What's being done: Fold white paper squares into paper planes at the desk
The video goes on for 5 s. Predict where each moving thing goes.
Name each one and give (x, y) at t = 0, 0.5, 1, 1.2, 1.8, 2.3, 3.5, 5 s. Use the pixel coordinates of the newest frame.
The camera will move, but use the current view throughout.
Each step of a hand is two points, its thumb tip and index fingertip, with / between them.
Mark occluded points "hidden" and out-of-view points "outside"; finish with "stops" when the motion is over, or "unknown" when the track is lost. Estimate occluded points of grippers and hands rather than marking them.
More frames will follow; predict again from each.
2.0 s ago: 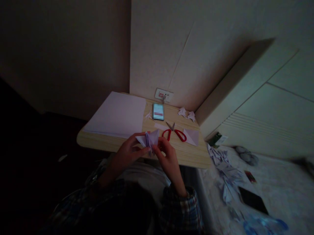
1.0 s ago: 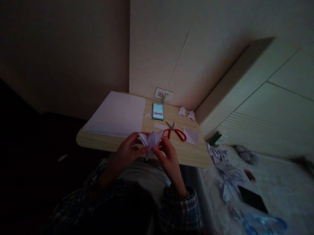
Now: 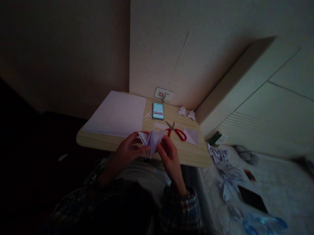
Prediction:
folded white paper: (151, 141) (152, 141) (150, 142) (151, 142) (151, 137) (147, 139) (145, 140) (143, 140)
left hand: (152, 146)/(149, 136) (151, 148)/(149, 135) (151, 148)/(149, 134) (149, 144)/(147, 131) (145, 136)/(145, 136) (144, 136)/(144, 133) (147, 138)/(145, 135) (144, 141)/(143, 139)
right hand: (157, 145)/(156, 138) (154, 146)/(154, 137) (157, 143)/(155, 138) (158, 143)/(157, 138) (163, 142)/(159, 140) (154, 145)/(152, 141) (147, 148)/(147, 144) (151, 147)/(148, 144)

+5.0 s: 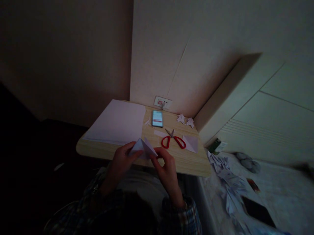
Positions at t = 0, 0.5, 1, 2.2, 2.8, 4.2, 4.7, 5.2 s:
folded white paper: (143, 148) (145, 150) (145, 149) (144, 149) (146, 149) (144, 148) (145, 149) (147, 156)
left hand: (144, 150)/(143, 148) (145, 152)/(141, 148) (146, 153)/(141, 145) (141, 145)/(141, 142) (145, 147)/(145, 142) (143, 150)/(140, 143) (145, 150)/(141, 143) (149, 156)/(147, 150)
right hand: (151, 155)/(148, 153) (154, 153)/(152, 154) (153, 154)/(151, 154) (152, 155)/(146, 155) (156, 156)/(146, 152) (169, 156)/(164, 142) (161, 151)/(156, 142) (154, 151)/(152, 154)

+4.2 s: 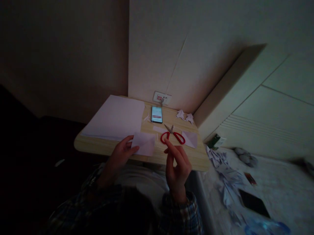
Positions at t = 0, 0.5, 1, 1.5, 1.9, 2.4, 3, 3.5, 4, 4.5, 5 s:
folded white paper: (143, 144) (144, 145) (146, 151) (145, 153) (145, 152) (145, 152) (150, 150) (147, 146) (143, 147) (140, 146) (140, 148)
left hand: (142, 145)/(139, 138) (144, 145)/(140, 139) (148, 151)/(146, 146) (148, 151)/(145, 149) (147, 150)/(145, 145) (146, 149)/(144, 146) (145, 148)/(145, 142) (143, 143)/(141, 139) (143, 143)/(139, 138) (143, 142)/(136, 132) (145, 144)/(138, 133)
right hand: (168, 151)/(163, 137) (160, 146)/(155, 137) (153, 146)/(151, 149) (149, 148)/(151, 153) (150, 148)/(151, 150) (155, 146)/(153, 152) (159, 144)/(156, 146) (152, 149)/(156, 139) (151, 150)/(153, 139) (152, 151)/(153, 140) (154, 152)/(148, 149)

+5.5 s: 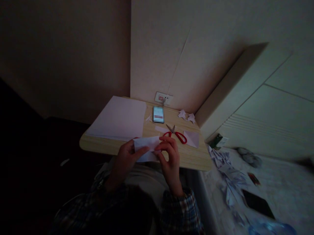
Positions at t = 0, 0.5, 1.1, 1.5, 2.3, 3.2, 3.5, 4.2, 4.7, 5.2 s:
folded white paper: (147, 148) (149, 151) (148, 152) (148, 153) (148, 152) (147, 152) (147, 152) (145, 153) (145, 154) (146, 155)
left hand: (151, 147)/(146, 143) (152, 152)/(149, 149) (152, 153)/(149, 149) (153, 153)/(150, 150) (153, 150)/(147, 147) (151, 150)/(147, 152) (151, 149)/(147, 151) (150, 152)/(145, 150) (150, 152)/(144, 151) (152, 153)/(147, 152)
right hand: (156, 150)/(156, 152) (158, 149)/(159, 152) (156, 149)/(161, 146) (156, 149)/(160, 153) (159, 149)/(161, 149) (158, 148)/(161, 152) (158, 147)/(161, 151) (155, 147)/(157, 145) (154, 148)/(155, 152) (158, 146)/(156, 153)

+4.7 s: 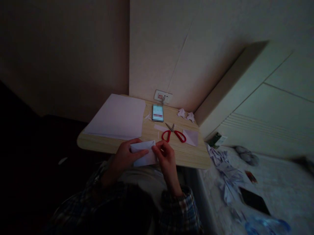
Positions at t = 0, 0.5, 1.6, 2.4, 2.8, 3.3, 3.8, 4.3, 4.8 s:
folded white paper: (144, 153) (146, 154) (145, 154) (144, 152) (142, 148) (144, 141) (143, 145) stops
left hand: (149, 150)/(144, 149) (151, 152)/(146, 151) (151, 152)/(146, 150) (149, 150)/(146, 147) (146, 146)/(140, 133) (147, 144)/(140, 133) (147, 147)/(142, 137) (147, 148)/(143, 133) (149, 150)/(147, 138)
right hand: (153, 146)/(155, 150) (157, 145)/(155, 152) (153, 146)/(154, 155) (151, 147)/(155, 155) (149, 149)/(152, 154) (149, 146)/(150, 145) (150, 146)/(154, 136) (150, 147)/(152, 136) (151, 148)/(150, 146)

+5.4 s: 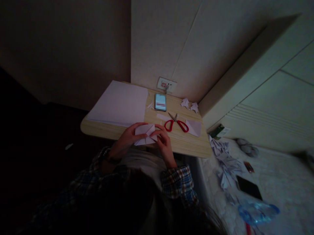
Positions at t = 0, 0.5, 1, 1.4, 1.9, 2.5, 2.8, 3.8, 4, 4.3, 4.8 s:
folded white paper: (146, 134) (145, 132) (144, 131) (144, 132) (143, 133) (143, 133) (144, 134) (143, 139) (143, 140) (143, 142) (144, 143)
left hand: (149, 135)/(147, 125) (148, 133)/(145, 123) (148, 131)/(142, 124) (149, 132)/(143, 126) (149, 131)/(143, 126) (148, 132)/(143, 127) (149, 133)/(143, 126) (153, 138)/(152, 130) (152, 137)/(151, 130) (152, 137)/(150, 128) (150, 134)/(147, 136)
right hand: (155, 136)/(151, 138) (154, 134)/(156, 129) (155, 133)/(156, 135) (154, 133)/(157, 136) (154, 133)/(156, 136) (154, 132)/(155, 135) (155, 133)/(156, 137) (154, 138)/(152, 143) stops

